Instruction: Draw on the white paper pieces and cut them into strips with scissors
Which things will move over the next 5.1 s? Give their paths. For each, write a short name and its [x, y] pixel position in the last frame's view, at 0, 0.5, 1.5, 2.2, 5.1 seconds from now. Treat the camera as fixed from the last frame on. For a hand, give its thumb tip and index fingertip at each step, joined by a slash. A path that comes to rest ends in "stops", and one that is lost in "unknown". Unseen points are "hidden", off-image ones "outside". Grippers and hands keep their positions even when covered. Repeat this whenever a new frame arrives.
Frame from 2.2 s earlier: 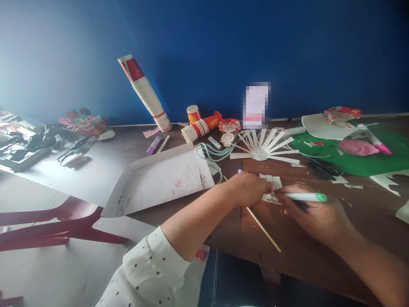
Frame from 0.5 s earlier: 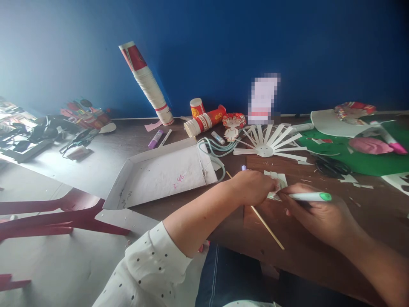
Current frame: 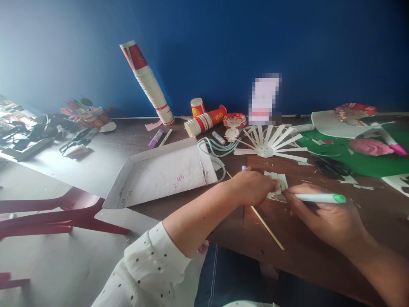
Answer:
white marker with green end: [318, 198] [309, 197] [308, 198] [303, 201] [299, 192]
right hand: [286, 195]/[288, 204] [283, 193]/[283, 199] [280, 194]/[280, 197] [278, 196]/[276, 193] [293, 195]/[282, 179]

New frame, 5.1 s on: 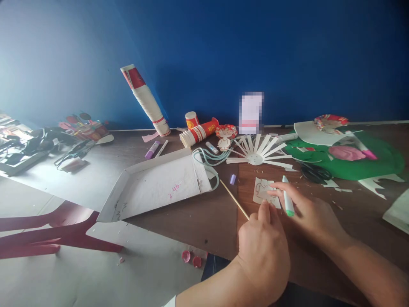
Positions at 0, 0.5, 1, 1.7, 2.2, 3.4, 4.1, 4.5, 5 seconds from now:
white marker with green end: [288, 197] [289, 196] [307, 196] [292, 193] [284, 193] [282, 192] [285, 191] stops
left hand: [272, 232]/[272, 211] [267, 224]/[267, 204] [267, 228]/[268, 204] [268, 229]/[265, 202] [270, 233]/[266, 204] stops
right hand: [282, 200]/[271, 186] [283, 196]/[272, 186] [288, 188]/[280, 171] [272, 192]/[267, 190] [267, 194]/[263, 194] [266, 194]/[263, 194] [268, 193]/[266, 192] [269, 191]/[267, 190] [268, 189]/[267, 187]

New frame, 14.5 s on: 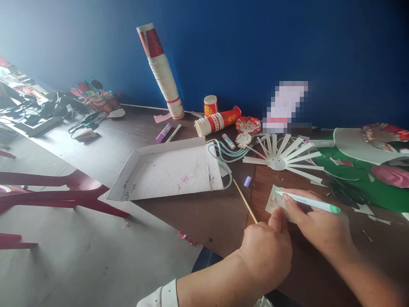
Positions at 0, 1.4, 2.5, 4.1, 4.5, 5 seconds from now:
white marker with green end: [309, 201] [313, 199] [322, 197] [305, 205] [304, 204] [354, 201]
white paper figure cutout: [279, 199] [279, 199] [279, 199] [279, 199] [279, 199] [288, 197]
white paper square: [279, 203] [279, 203] [279, 203] [279, 203] [279, 203] [290, 210]
left hand: [282, 244]/[281, 211] [282, 244]/[281, 213] [277, 243]/[280, 213] [284, 240]/[283, 222] [280, 239]/[282, 213] [282, 241]/[289, 215]
right hand: [287, 196]/[287, 193] [291, 193]/[292, 190] [301, 189]/[297, 185] [290, 205]/[292, 192] [292, 202]/[289, 193] [323, 192]/[316, 185]

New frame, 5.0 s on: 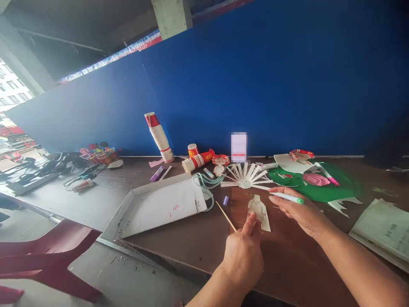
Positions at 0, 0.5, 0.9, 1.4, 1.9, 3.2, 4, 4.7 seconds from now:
white marker with green end: [288, 197] [286, 200] [300, 193] [300, 194] [298, 196] [293, 197] stops
white paper figure cutout: [257, 207] [260, 204] [277, 194] [280, 197] [279, 199] [274, 201] [278, 198] [279, 200]
left hand: [258, 244]/[260, 221] [259, 246]/[264, 224] [265, 251]/[271, 239] [265, 253]/[270, 246] [261, 248]/[268, 241] [260, 243]/[267, 232] [244, 210]/[244, 209] [246, 213]/[248, 209]
right hand: [269, 194]/[268, 193] [267, 197]/[267, 195] [284, 190]/[283, 187] [287, 193]/[285, 189] [286, 195]/[282, 191] [281, 195]/[279, 192] [285, 193]/[283, 190] [285, 194]/[281, 190]

